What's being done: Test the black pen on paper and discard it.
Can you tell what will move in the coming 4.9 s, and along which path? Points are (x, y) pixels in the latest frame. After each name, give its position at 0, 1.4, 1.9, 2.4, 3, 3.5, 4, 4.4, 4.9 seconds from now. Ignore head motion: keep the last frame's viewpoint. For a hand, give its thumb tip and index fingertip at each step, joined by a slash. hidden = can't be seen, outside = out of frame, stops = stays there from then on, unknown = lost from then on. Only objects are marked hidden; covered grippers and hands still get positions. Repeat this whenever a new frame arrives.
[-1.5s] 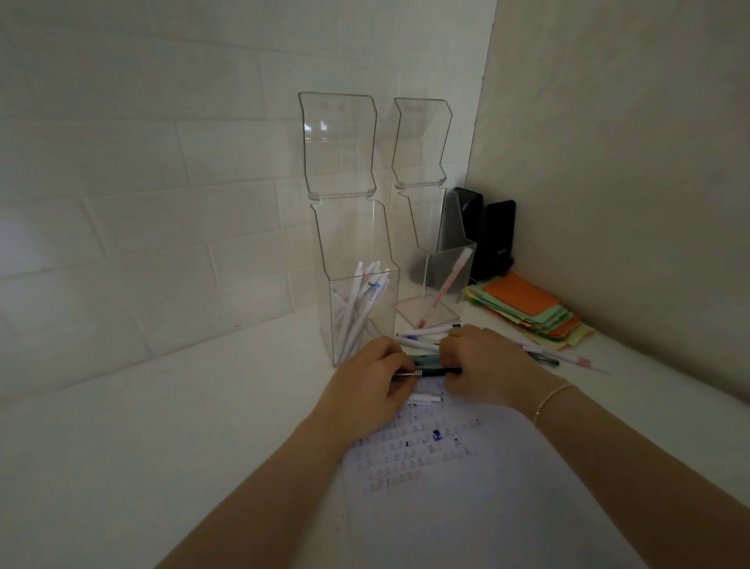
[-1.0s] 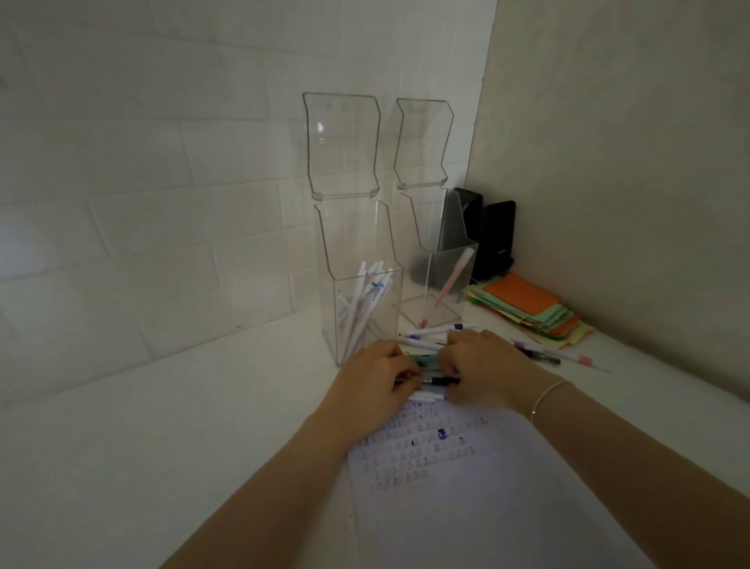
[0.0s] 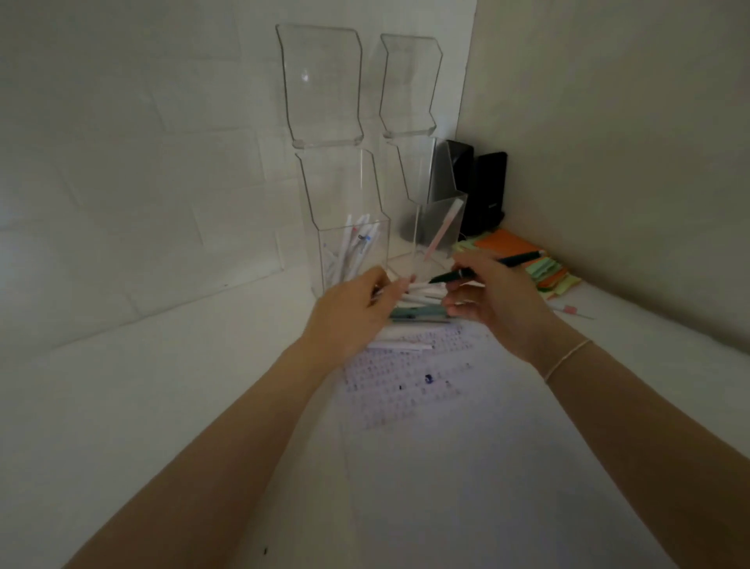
dark fountain pen: (483, 267) (470, 356) (470, 355) (468, 357) (473, 354) (460, 359) (431, 368) (491, 305) outside
silver pen cap: (379, 292) (390, 357) (390, 358) (390, 359) (396, 357) (398, 361) (384, 366) (438, 311) outside
left hand: (406, 277)/(386, 300) (405, 358)/(382, 367) (405, 359)/(384, 366) (405, 359)/(382, 366) (404, 356)/(386, 370) (406, 362)/(392, 373) (412, 364)/(391, 376) (450, 314)/(434, 312) outside
right hand: (450, 255)/(450, 269) (424, 356)/(439, 382) (427, 359)/(440, 382) (426, 360)/(440, 383) (454, 326)/(447, 344) (433, 344)/(429, 349) (426, 341)/(427, 381) (494, 298)/(495, 302) outside

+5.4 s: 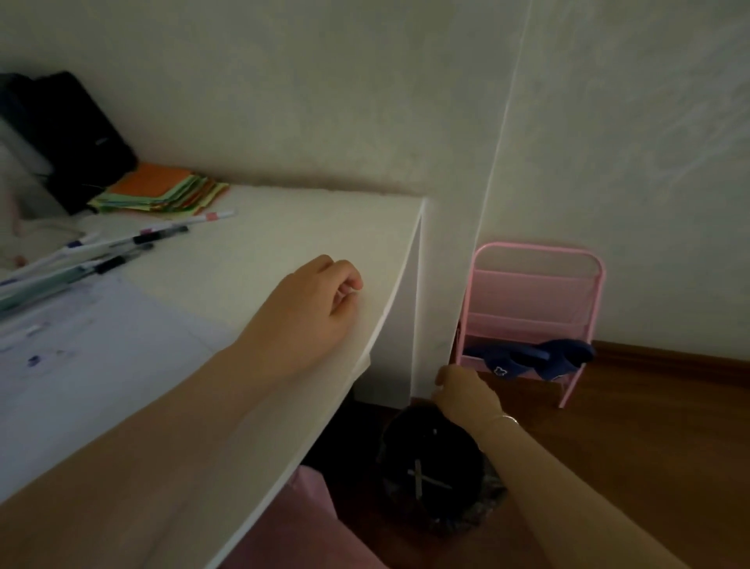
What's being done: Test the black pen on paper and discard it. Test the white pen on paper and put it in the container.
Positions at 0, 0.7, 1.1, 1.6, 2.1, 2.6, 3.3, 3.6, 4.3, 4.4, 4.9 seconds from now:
white click pen with red label: hidden hidden outside outside outside outside (22, 300) (27, 303) (25, 302) (24, 304) (17, 301)
left hand: (351, 290)/(359, 284) outside/(10, 311) outside outside outside outside outside outside outside outside outside
right hand: (439, 387)/(439, 387) (63, 275)/(44, 259) (12, 327)/(8, 324) outside outside/(7, 197) outside outside/(20, 362) (7, 356)/(40, 362) (7, 351)/(42, 357) (8, 351)/(41, 356) (7, 276)/outside

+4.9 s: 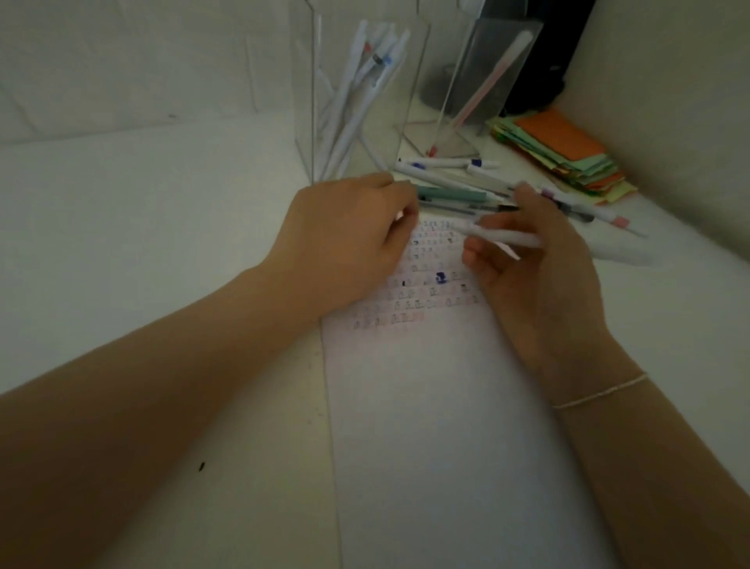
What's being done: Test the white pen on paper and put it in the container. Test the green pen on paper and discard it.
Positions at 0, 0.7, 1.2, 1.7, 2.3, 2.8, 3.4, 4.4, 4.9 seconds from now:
white click pen with red label: (536, 241) (488, 222) outside (341, 105) stops
green fountain pen: (434, 192) (434, 192) (434, 192) (434, 192) (417, 195) (434, 150) (458, 131) (526, 249) (520, 248)
green pen cap: (386, 186) (386, 186) (386, 186) (386, 186) (389, 186) (393, 159) (400, 156) (390, 234) (390, 234)
left hand: (415, 204)/(410, 207) (451, 242)/(445, 260) (397, 189)/(397, 186) (370, 214)/(382, 208) (372, 210)/(382, 208) (387, 171)/(387, 177) (442, 148)/(418, 180) (429, 239)/(385, 221) (429, 243)/(376, 241)
right hand: (508, 193)/(500, 215) (503, 189)/(559, 168) outside outside/(338, 11) (417, 203)/(406, 182) (412, 155)/(405, 128) (404, 102)/(421, 140) (445, 252)/(466, 283) (446, 260)/(461, 281)

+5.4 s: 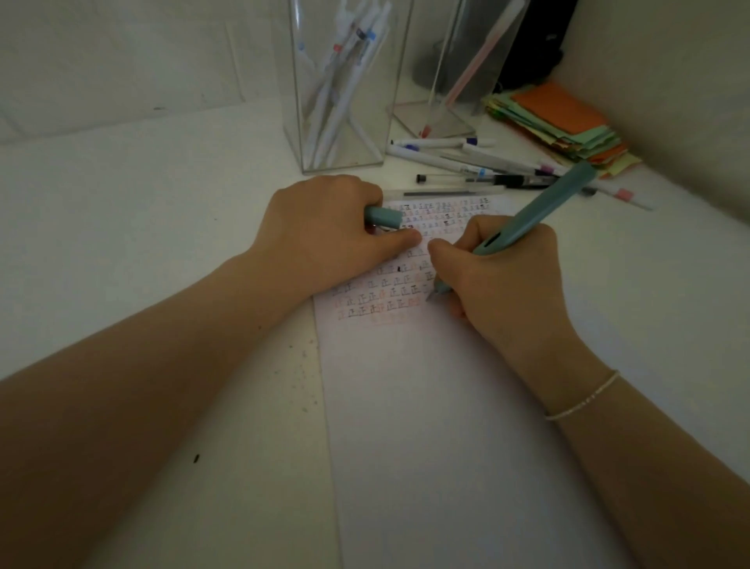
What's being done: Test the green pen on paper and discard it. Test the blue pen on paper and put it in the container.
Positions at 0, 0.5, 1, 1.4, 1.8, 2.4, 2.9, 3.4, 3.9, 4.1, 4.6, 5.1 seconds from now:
green fountain pen: (516, 229) (554, 216) (490, 216) (522, 210) outside outside hidden hidden hidden hidden hidden hidden
green pen cap: (383, 217) (409, 201) (426, 209) (464, 204) outside hidden hidden hidden hidden hidden hidden hidden
clear pen with blue end: (418, 192) (418, 192) (418, 192) (418, 192) (418, 192) (418, 192) (418, 192) (418, 192) (457, 126) (495, 81) (504, 131) (536, 141)
left hand: (423, 223)/(374, 218) (413, 208)/(395, 212) (426, 226)/(416, 224) (468, 217)/(477, 182) outside outside outside (440, 251)/(434, 255) (434, 253)/(431, 248) (467, 218)/(442, 212) (454, 161)/(447, 180) (493, 166)/(426, 228)
right hand: (436, 240)/(454, 266) (504, 170)/(499, 185) (484, 173)/(444, 202) (488, 161)/(461, 200) outside outside outside (502, 163)/(478, 137) (451, 122)/(441, 106) (486, 77)/(493, 66) (425, 142)/(455, 155) (455, 143)/(439, 181)

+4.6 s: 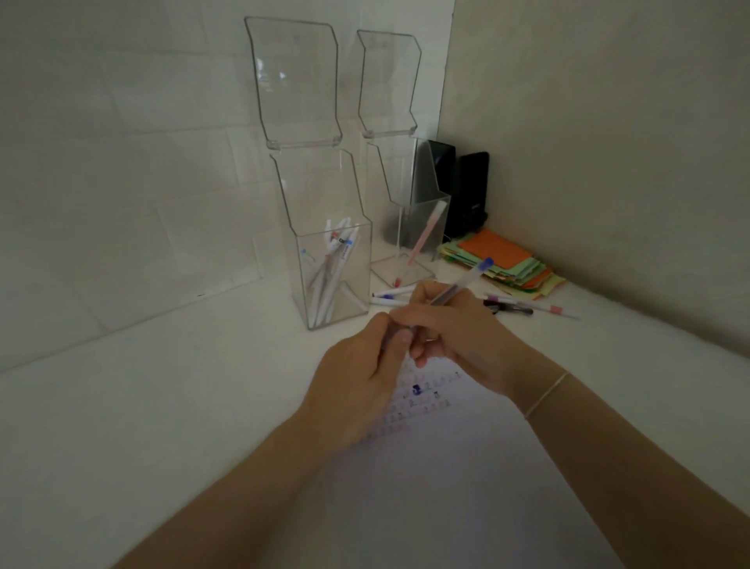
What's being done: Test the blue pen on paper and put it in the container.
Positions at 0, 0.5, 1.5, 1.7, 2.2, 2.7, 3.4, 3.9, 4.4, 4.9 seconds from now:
clear pen with blue end: (441, 299) (459, 308) (476, 350) (474, 350) (472, 345) (476, 345) (480, 361) (453, 351) (420, 365) (418, 360)
left hand: (409, 328)/(410, 334) (431, 335)/(399, 373) (403, 361)/(377, 364) (403, 360)/(376, 367) (403, 361)/(374, 370) (403, 359)/(375, 365) (412, 361)/(405, 364) (411, 362)/(401, 378) (394, 336)/(361, 385) (393, 329)/(372, 379)
right hand: (390, 314)/(410, 322) (408, 317)/(402, 342) (412, 372)/(423, 392) (408, 374)/(425, 395) (410, 371)/(430, 388) (412, 365)/(429, 389) (452, 332)/(448, 351) (468, 320)/(449, 337) (431, 344)/(417, 338) (430, 339)/(420, 329)

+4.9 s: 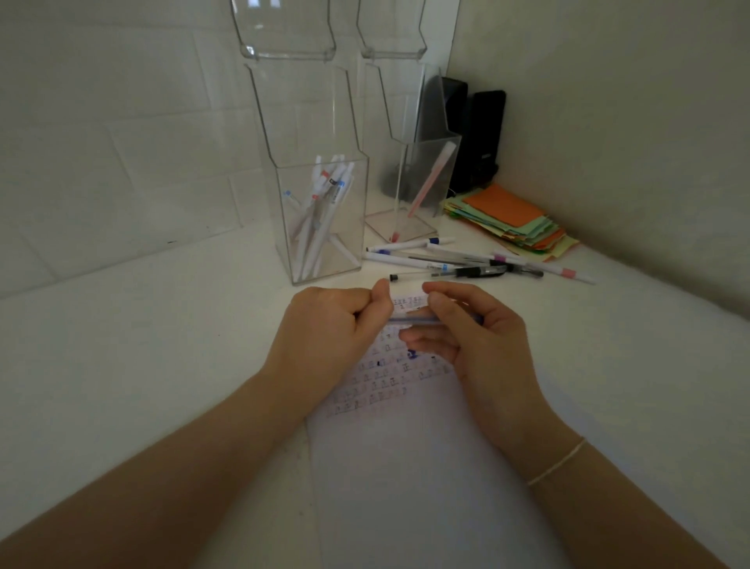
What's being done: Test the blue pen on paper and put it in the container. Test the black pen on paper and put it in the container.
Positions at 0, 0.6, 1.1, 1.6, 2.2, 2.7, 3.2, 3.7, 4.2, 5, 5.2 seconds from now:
clear pen with blue end: (416, 319) (435, 279) (424, 66) (401, 187) stops
clear pen with black grip: (445, 273) (445, 273) (445, 273) (445, 273) (435, 270) (410, 223) (410, 250) (428, 241) (478, 241) (496, 317) (491, 316)
clear pen cap with black clip: (492, 271) (492, 271) (492, 271) (492, 271) (429, 278) (372, 285) (369, 283) (365, 280) (360, 277) hidden hidden
left hand: (389, 282)/(361, 339) (348, 244)/(354, 253) (382, 313)/(388, 292) (385, 309)/(392, 282) (390, 309)/(391, 281) (392, 267)/(389, 248) (387, 281)/(389, 282) (393, 284)/(400, 267) (389, 277)/(375, 264) (415, 342)/(356, 331) (415, 346)/(355, 333)
right hand: (431, 296)/(420, 284) (435, 284)/(413, 275) (427, 58)/outside (404, 123)/(400, 130) (405, 263)/(388, 248) (426, 181)/(427, 177) (363, 242)/(390, 261) (375, 252)/(390, 267) (443, 221)/(430, 242) (418, 327)/(442, 358) (417, 329)/(432, 359)

